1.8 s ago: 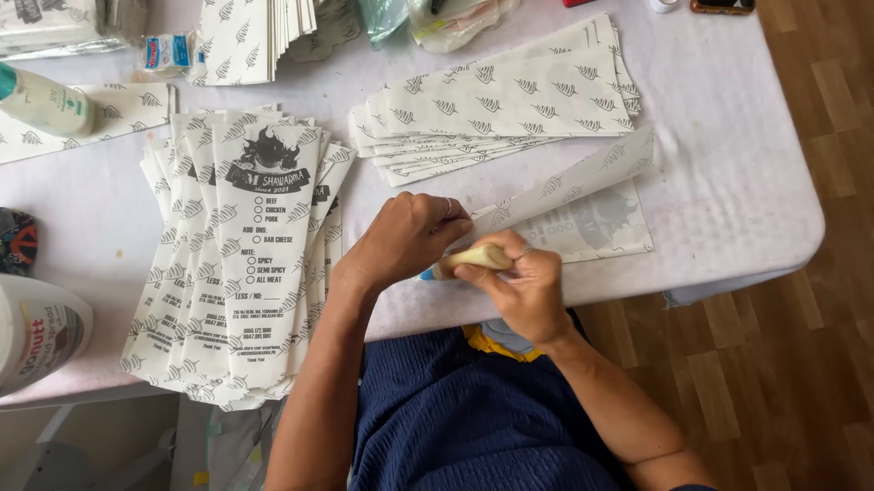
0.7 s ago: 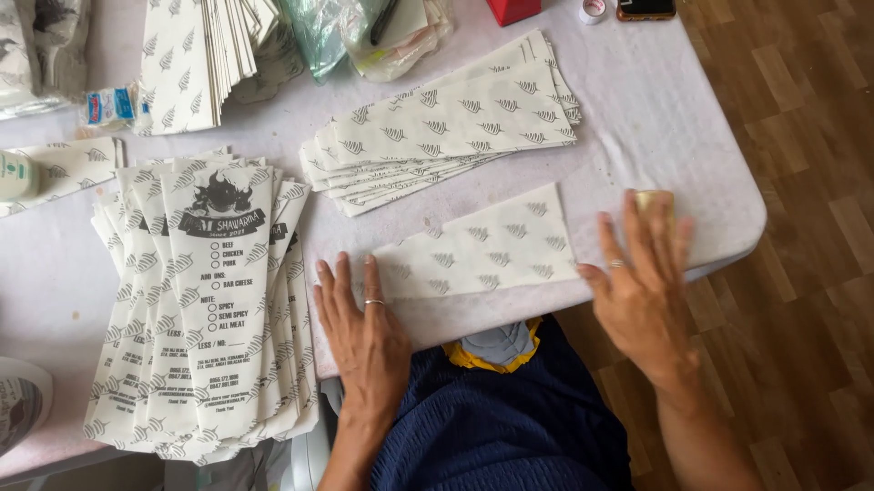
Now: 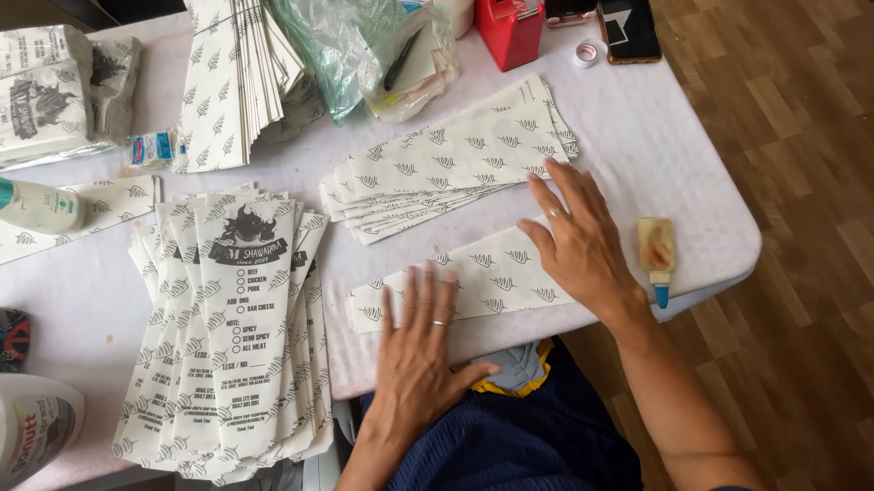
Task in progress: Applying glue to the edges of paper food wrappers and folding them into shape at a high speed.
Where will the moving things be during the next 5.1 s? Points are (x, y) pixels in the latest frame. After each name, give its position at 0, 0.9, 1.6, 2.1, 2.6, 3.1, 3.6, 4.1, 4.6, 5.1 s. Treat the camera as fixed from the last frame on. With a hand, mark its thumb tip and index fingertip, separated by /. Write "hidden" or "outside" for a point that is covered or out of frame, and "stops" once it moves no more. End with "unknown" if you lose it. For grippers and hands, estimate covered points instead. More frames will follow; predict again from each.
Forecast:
yellowish glue bottle with blue nozzle: (657, 254) (657, 254) (657, 254) (651, 252) (672, 232) (606, 283) (592, 279) (635, 265) (517, 290) (429, 316)
white printed paper food wrapper: (471, 277) (492, 218) (459, 153) stops
white printed paper food wrapper: (246, 325) (469, 312) (470, 271) (484, 270) (481, 269) (481, 269) (481, 270) (481, 269) (476, 269) (478, 262)
left hand: (499, 370)/(443, 277) (481, 366)/(486, 319) (210, 318)/(172, 300) (425, 318)/(423, 282) (418, 323)/(421, 295) (408, 302)/(411, 288) (410, 301)/(410, 300) (411, 305)/(411, 304) (407, 295)/(408, 297) (402, 291)/(401, 297)
right hand: (522, 223)/(532, 178) (561, 230)/(529, 221) (552, 278)/(546, 256) (640, 252)/(675, 210) (672, 229)/(690, 222) (599, 290)/(616, 271) (589, 281)/(606, 272) (628, 261)/(653, 254) (503, 292)/(520, 284) (419, 320)/(429, 314)

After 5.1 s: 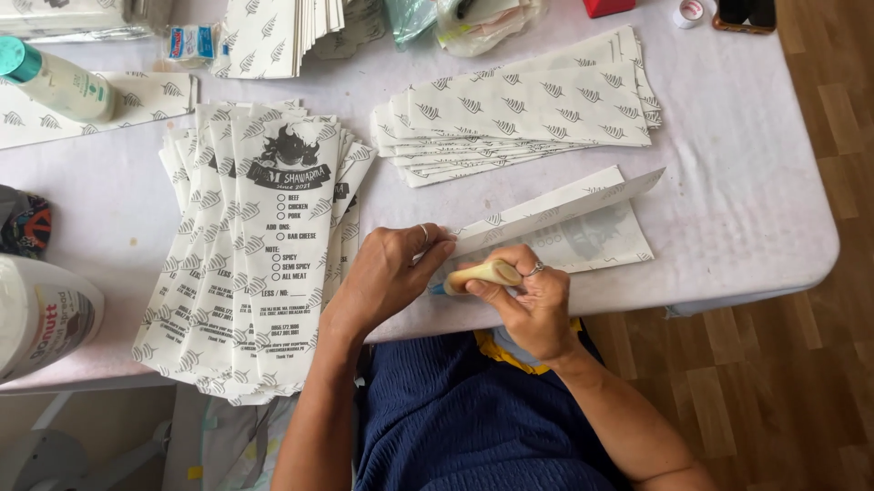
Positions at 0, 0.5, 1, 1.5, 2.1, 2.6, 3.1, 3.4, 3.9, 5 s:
yellowish glue bottle with blue nozzle: (479, 277) (710, 230) (722, 222) stops
white printed paper food wrapper: (539, 228) (532, 234) (525, 232) (525, 234) (518, 237) (523, 241) (516, 241) (521, 238) (527, 239) (508, 100)
left hand: (452, 246)/(447, 252) (459, 286)/(456, 277) (453, 284)/(465, 276) (449, 289)/(466, 276) (463, 298)/(469, 280) (536, 246)/(514, 204) (399, 301)/(394, 239) (483, 272)/(482, 234) (481, 275)/(481, 230) (328, 273)/(342, 218)
right hand: (463, 279)/(475, 275) (717, 217)/(762, 202) (610, 260)/(604, 257) (624, 256)/(608, 262) (587, 275)/(580, 206) (595, 275)/(591, 182) (574, 274)/(591, 174) (561, 232)/(552, 197) (540, 338)/(572, 243) (661, 231)/(654, 214)

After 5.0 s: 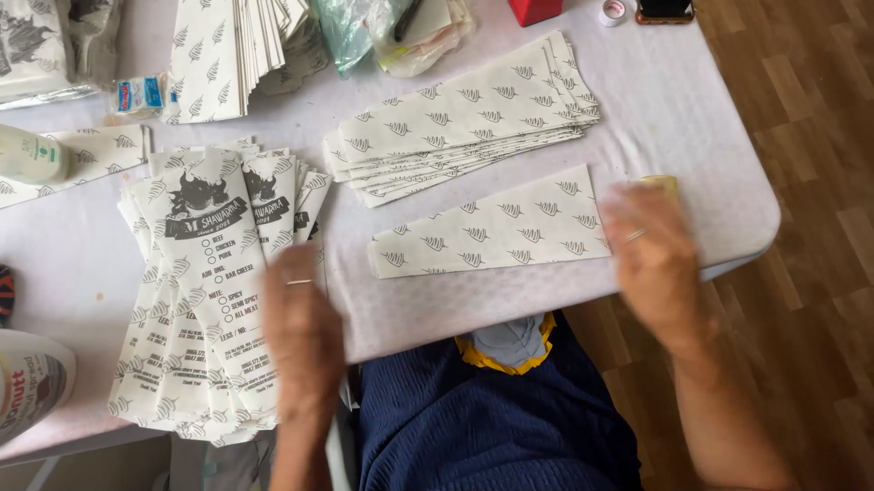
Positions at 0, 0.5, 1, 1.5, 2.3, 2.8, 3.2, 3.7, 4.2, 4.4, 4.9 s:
yellowish glue bottle with blue nozzle: (660, 195) (702, 210) (565, 245) (667, 225) (435, 273) (661, 200) stops
white printed paper food wrapper: (492, 229) (504, 224) (504, 224) (506, 223) (505, 217) (500, 224) (490, 226) (489, 225) (488, 230) stops
left hand: (299, 298)/(305, 244) (456, 281)/(453, 251) (435, 248)/(433, 252) (439, 248)/(437, 249) (422, 238)/(424, 241) (448, 282)/(449, 267) (441, 274)/(445, 275) (448, 281)/(454, 272) (468, 272)/(455, 282) (514, 231)/(497, 195) (379, 297)/(362, 245)
right hand: (611, 219)/(604, 204) (692, 212)/(702, 207) (541, 253)/(556, 244) (656, 218)/(679, 215) (429, 280)/(437, 271) (660, 187)/(674, 155) (578, 247)/(572, 250) (577, 255)/(567, 253) (578, 257)/(558, 166) (578, 256)/(556, 165) (567, 266)/(563, 154)

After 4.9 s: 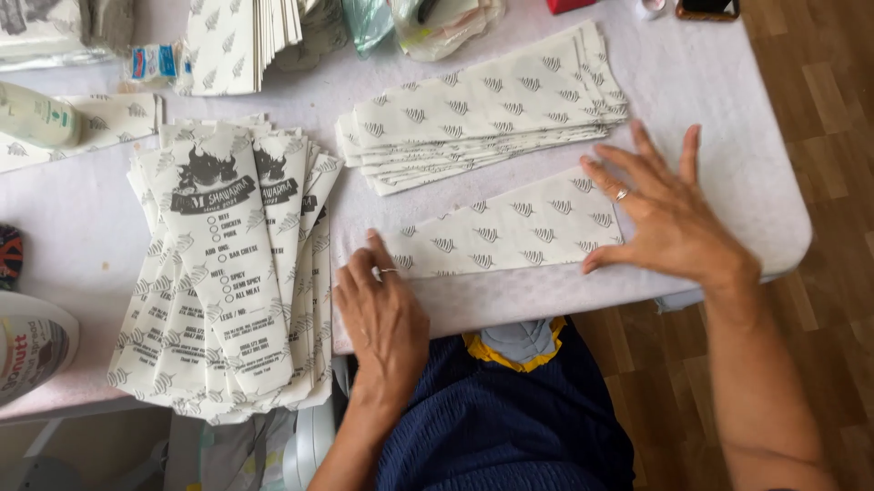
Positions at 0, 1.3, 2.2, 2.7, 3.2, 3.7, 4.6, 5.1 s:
yellowish glue bottle with blue nozzle: (683, 214) (683, 214) (600, 260) (680, 232) (641, 241) (452, 273) (699, 204) (699, 204)
white printed paper food wrapper: (500, 232) (481, 104) stops
white printed paper food wrapper: (224, 259) (493, 237) (506, 226) (511, 226) (511, 226) (515, 206) (496, 230) (495, 229)
left hand: (382, 289)/(368, 235) (326, 259)/(332, 251) (440, 261)/(446, 261) (428, 252)/(432, 253) (428, 248)/(424, 253) (415, 232)/(418, 236) (444, 273)/(442, 275) (441, 274)/(444, 274)
right hand: (578, 272)/(583, 156) (561, 264)/(536, 244) (586, 268)/(598, 253) (660, 228)/(686, 220) (633, 243)/(649, 235) (446, 274)/(459, 267) (578, 259)/(573, 260) (582, 254)/(578, 257)

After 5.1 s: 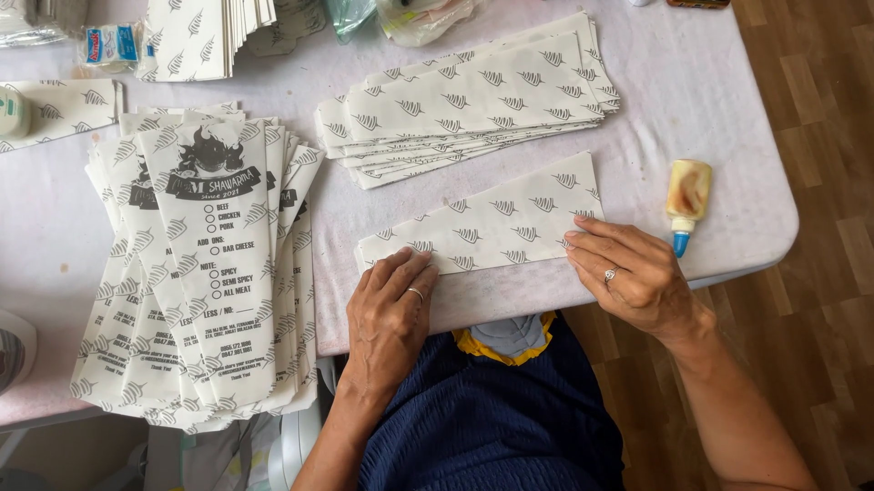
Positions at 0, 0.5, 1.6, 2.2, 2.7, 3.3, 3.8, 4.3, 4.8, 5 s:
yellowish glue bottle with blue nozzle: (687, 199) (687, 199) (687, 199) (687, 199) (687, 199) (687, 199) (685, 196) (692, 226) (616, 245) (705, 238)
white printed paper food wrapper: (485, 225) (483, 224) (487, 229) (490, 233) (492, 230) (479, 112) (489, 88) stops
white printed paper food wrapper: (216, 254) (216, 254) (216, 254) (216, 254) (216, 254) (241, 254) (508, 220) (515, 219) stops
left hand: (429, 272)/(433, 272) (437, 292)/(435, 272) (391, 269)/(359, 237) (477, 277)/(450, 219) (510, 326)/(482, 237) (225, 276)/(157, 246) (450, 274)/(444, 240) (438, 241)/(435, 232) (433, 235)/(428, 243) (435, 235)/(432, 241)
right hand: (573, 249)/(569, 252) (553, 247)/(555, 237) (581, 261)/(559, 159) (563, 229)/(587, 141) (605, 297)/(638, 225) (547, 142)/(507, 128) (669, 207)/(698, 164) (673, 241)/(698, 214) (596, 253)/(619, 243) (700, 237)/(730, 233)

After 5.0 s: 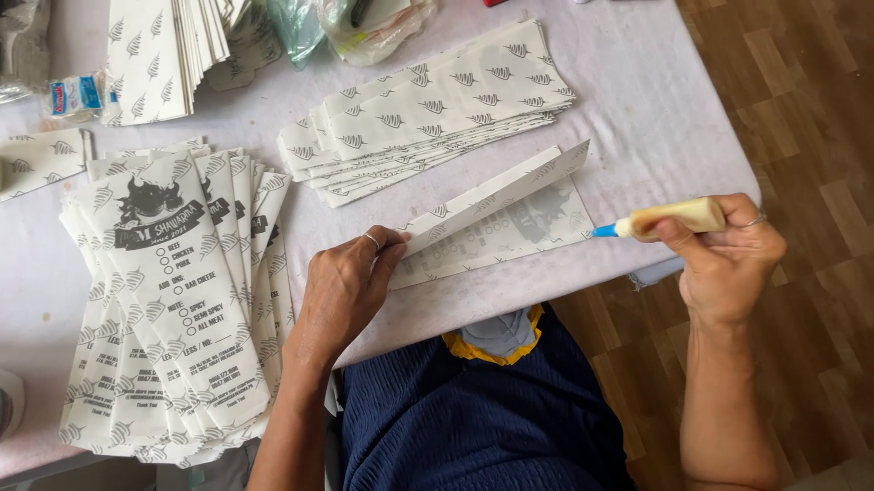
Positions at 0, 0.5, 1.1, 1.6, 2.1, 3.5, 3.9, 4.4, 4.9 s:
yellowish glue bottle with blue nozzle: (666, 220) (588, 237) (389, 277) (629, 201) (623, 189) stops
white printed paper food wrapper: (481, 221) (478, 217) (481, 201) (475, 222) (465, 225) (461, 233) (451, 235) (470, 237) (439, 90)
white printed paper food wrapper: (182, 293) (182, 293) (182, 293) (182, 293) (182, 293) (182, 293) (182, 293) (182, 293) (250, 274)
left hand: (403, 245)/(400, 251) (399, 242)/(395, 247) (381, 228)/(384, 233) (415, 282)/(420, 273) (419, 286)/(422, 273) (489, 245)/(471, 196) (439, 302)/(333, 256) (492, 323)/(479, 258) (228, 308)/(156, 284)
right hand: (663, 218)/(691, 212) (565, 240)/(595, 229) (395, 282)/(409, 271) (633, 181)/(652, 144) (548, 238)/(547, 247) (519, 257)/(494, 179) (514, 251)/(521, 151) (566, 294)/(597, 211) (519, 123)/(480, 104)

